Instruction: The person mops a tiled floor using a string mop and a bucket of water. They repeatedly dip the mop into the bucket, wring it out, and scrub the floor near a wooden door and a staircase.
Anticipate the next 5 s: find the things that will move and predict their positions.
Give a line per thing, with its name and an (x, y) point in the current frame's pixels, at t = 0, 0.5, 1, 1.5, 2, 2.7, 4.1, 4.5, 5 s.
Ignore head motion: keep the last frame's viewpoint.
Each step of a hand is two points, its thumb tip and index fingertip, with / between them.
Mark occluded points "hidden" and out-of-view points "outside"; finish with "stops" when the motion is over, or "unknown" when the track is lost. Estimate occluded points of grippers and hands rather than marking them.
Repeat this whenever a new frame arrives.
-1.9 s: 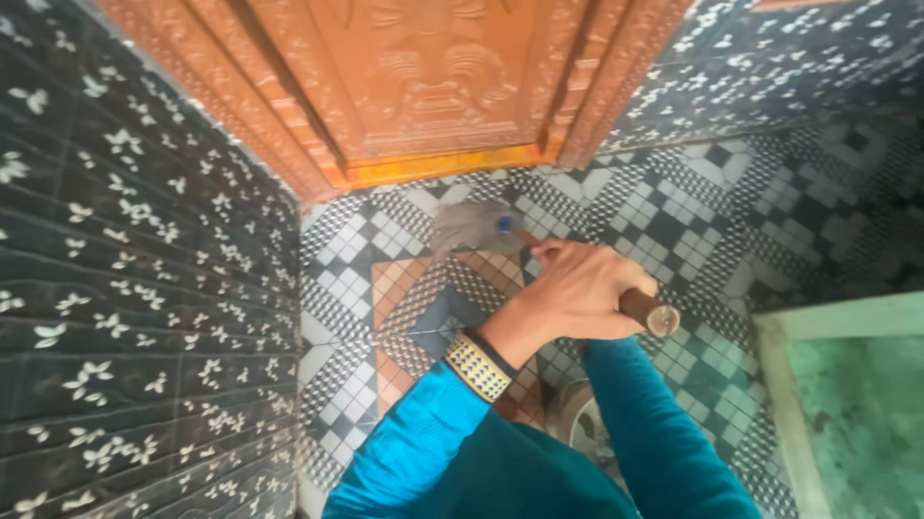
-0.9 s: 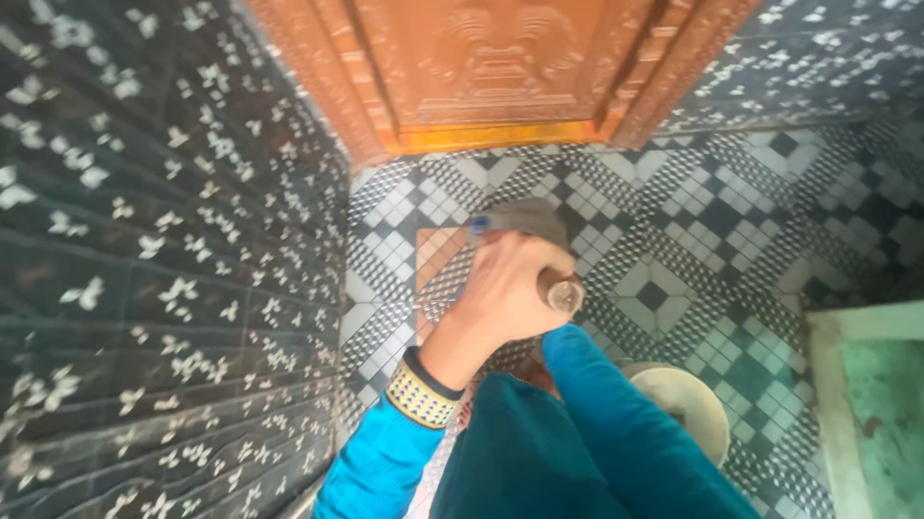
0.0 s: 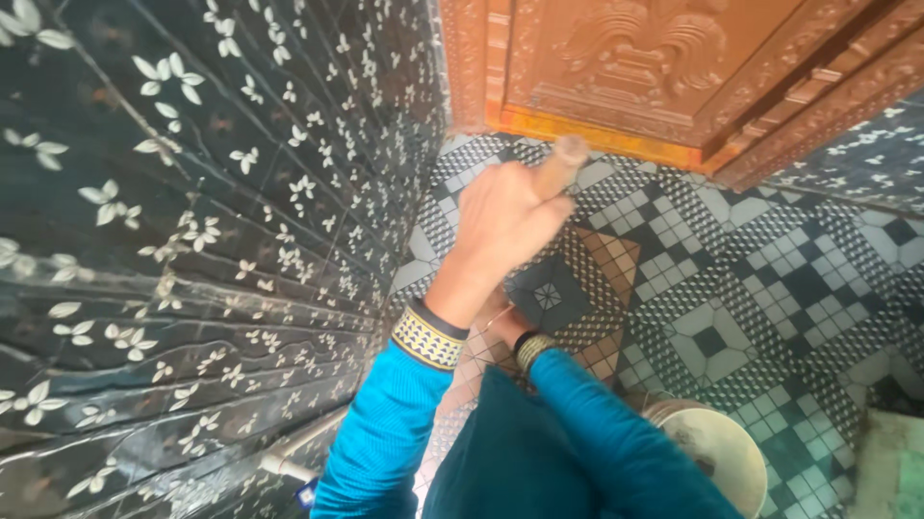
string mop with wooden handle: (541, 185) (485, 222) (474, 186) (501, 153) (517, 241) (560, 188) (596, 274) (654, 285) (680, 282)
left hand: (563, 205)/(565, 182) (571, 286)/(564, 275) (472, 207)/(465, 209) (505, 176)/(500, 163) (603, 295)/(612, 282) (580, 198)/(556, 194) (726, 172)/(698, 189) (814, 299)/(786, 291) (778, 345)/(787, 331)
right hand: (459, 284)/(453, 260) (534, 239)/(493, 217) (420, 278)/(400, 272) (421, 286)/(422, 268) (505, 229)/(509, 223) (472, 329)/(473, 302) (548, 291)/(545, 299) (611, 251)/(619, 234) (649, 264)/(654, 264)

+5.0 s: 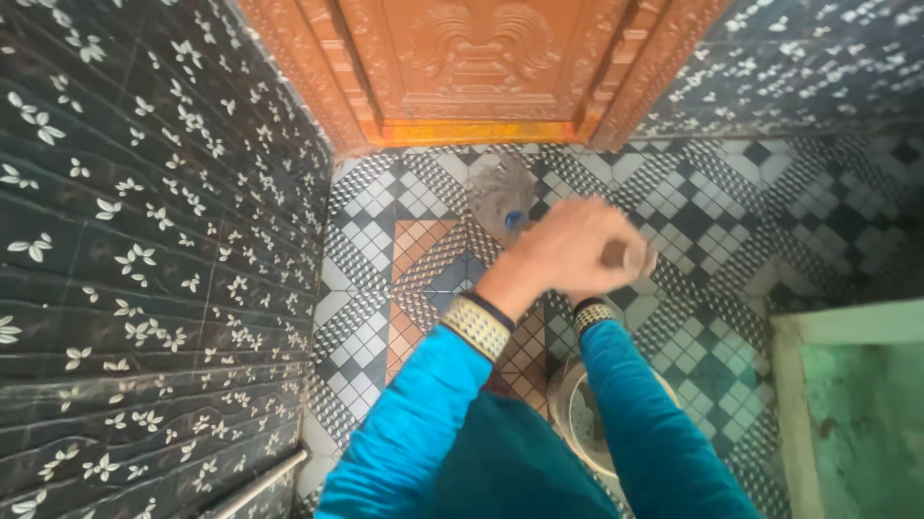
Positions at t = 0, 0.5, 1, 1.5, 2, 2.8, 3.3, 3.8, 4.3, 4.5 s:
string mop with wooden handle: (556, 242) (561, 261) (583, 270) (600, 249) (577, 250) (658, 248) (648, 255) (720, 264) (714, 245) (718, 255)
left hand: (629, 272)/(633, 257) (660, 166)/(633, 183) (642, 306)/(640, 294) (687, 281)/(683, 264) (674, 106)/(658, 133) (726, 295)/(715, 286) (809, 182)/(777, 191) (782, 341)/(786, 330) (887, 196)/(843, 204) (905, 189)/(856, 201)
right hand: (537, 235)/(544, 233) (524, 277)/(528, 287) (556, 249)/(558, 247) (577, 249)/(582, 235) (534, 273)/(541, 284) (638, 253)/(629, 250) (592, 257)/(593, 259) (675, 244)/(689, 240) (654, 245)/(657, 259) (653, 257)/(654, 272)

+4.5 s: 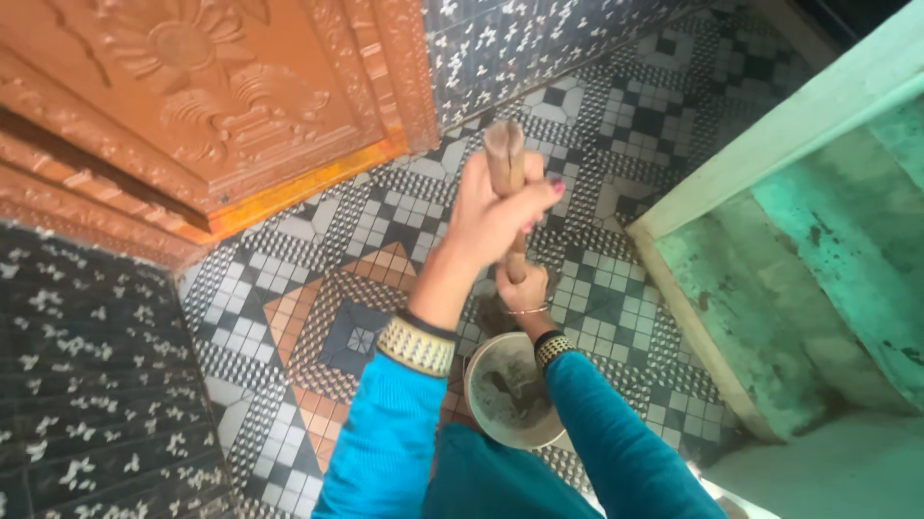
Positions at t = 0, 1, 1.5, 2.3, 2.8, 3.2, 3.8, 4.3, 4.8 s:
string mop with wooden handle: (515, 257) (556, 289) (364, 324) (390, 290) (558, 303) (532, 310) (238, 375) (254, 359) (428, 336)
left hand: (554, 182)/(527, 204) (591, 322)/(542, 306) (375, 335)/(357, 318) (394, 293)/(384, 292) (575, 353)/(550, 340) (546, 349)/(529, 343) (291, 390)/(285, 396) (243, 341)/(246, 348) (464, 382)/(450, 371)
right hand: (498, 262)/(506, 274) (538, 289)/(531, 281) (343, 324)/(333, 325) (380, 303)/(375, 307) (564, 292)/(551, 295) (566, 317)/(544, 312) (293, 356)/(248, 355) (272, 360)/(251, 376) (474, 311)/(457, 297)

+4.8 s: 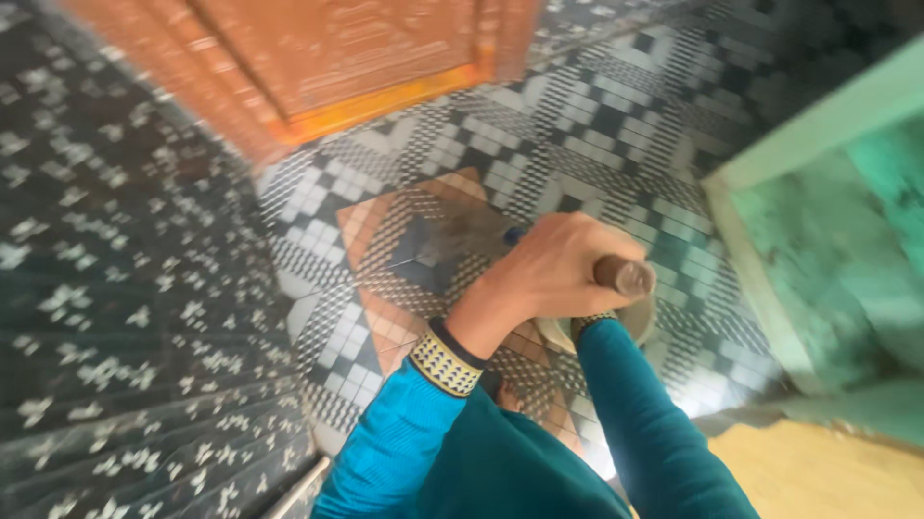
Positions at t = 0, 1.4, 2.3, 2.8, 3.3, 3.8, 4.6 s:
string mop with wooden handle: (556, 252) (383, 269) (519, 247) (489, 275) (488, 296) (493, 296) (532, 322)
left hand: (640, 288)/(619, 278) (454, 252)/(433, 258) (451, 311)/(440, 282) (418, 361)/(411, 351) (413, 386)/(409, 378) (415, 394)/(410, 386) (421, 400)/(418, 393)
right hand: (586, 237)/(565, 223) (368, 283)/(365, 265) (531, 180)/(534, 209) (471, 248)/(479, 269) (471, 268)/(481, 291) (481, 266)/(490, 291) (542, 301)/(545, 314)

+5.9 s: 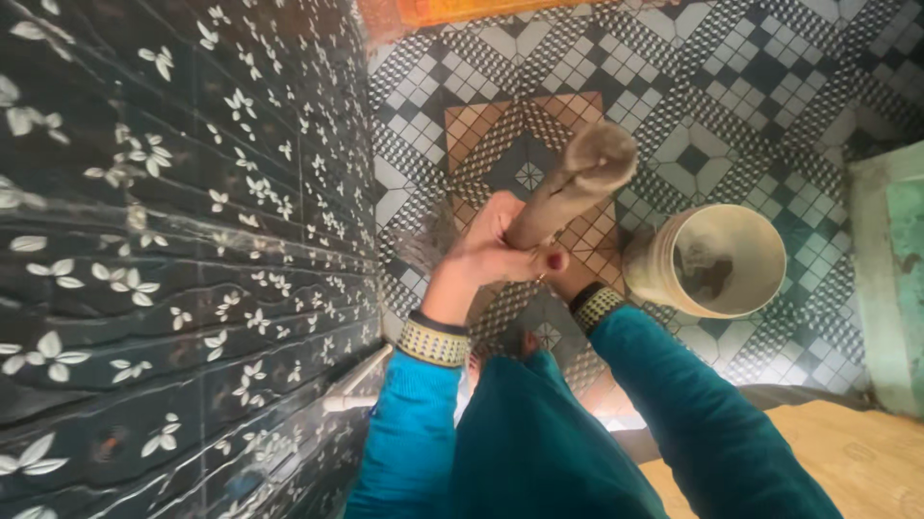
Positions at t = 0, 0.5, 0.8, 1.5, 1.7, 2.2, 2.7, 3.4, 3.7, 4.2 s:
string mop with wooden handle: (517, 238) (512, 221) (552, 216) (489, 100) (548, 44) (633, 46) (715, 58) (821, 147) (876, 105) (832, 127)
left hand: (550, 265)/(539, 248) (550, 189)/(539, 195) (499, 246)/(479, 211) (513, 104)/(499, 106) outside/(569, 34) outside (781, 31)/(760, 63) outside outside outside
right hand: (530, 236)/(525, 237) (509, 215)/(508, 207) (515, 208)/(521, 223) (563, 62)/(577, 1) (550, 232)/(560, 193) (656, 232)/(669, 216) (763, 251)/(799, 221) (785, 247)/(760, 242) (809, 247)/(797, 259) (808, 261)/(779, 258)

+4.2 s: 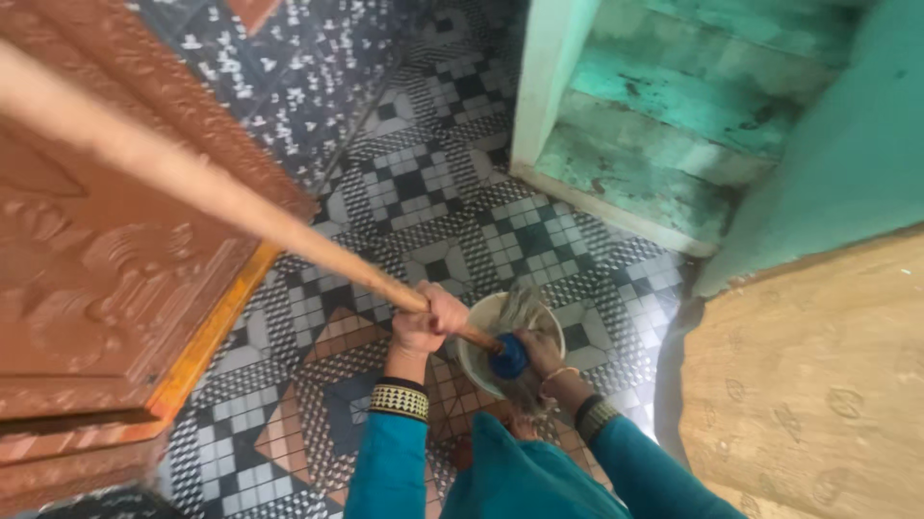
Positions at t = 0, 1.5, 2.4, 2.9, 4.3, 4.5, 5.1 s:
string mop with wooden handle: (404, 297) (440, 261) (417, 255) (450, 261) (457, 276) (464, 266) (528, 257)
left hand: (427, 323)/(431, 326) (475, 246)/(478, 260) (428, 223)/(436, 245) (478, 288)/(476, 286) (499, 295)/(493, 294) (506, 273)/(504, 287) (519, 309)/(507, 290)
right hand: (521, 327)/(513, 332) (546, 311)/(544, 315) (553, 294)/(564, 296) (547, 313)/(546, 317) (538, 330)/(533, 335) (531, 309)/(531, 305) (492, 265)/(503, 266)

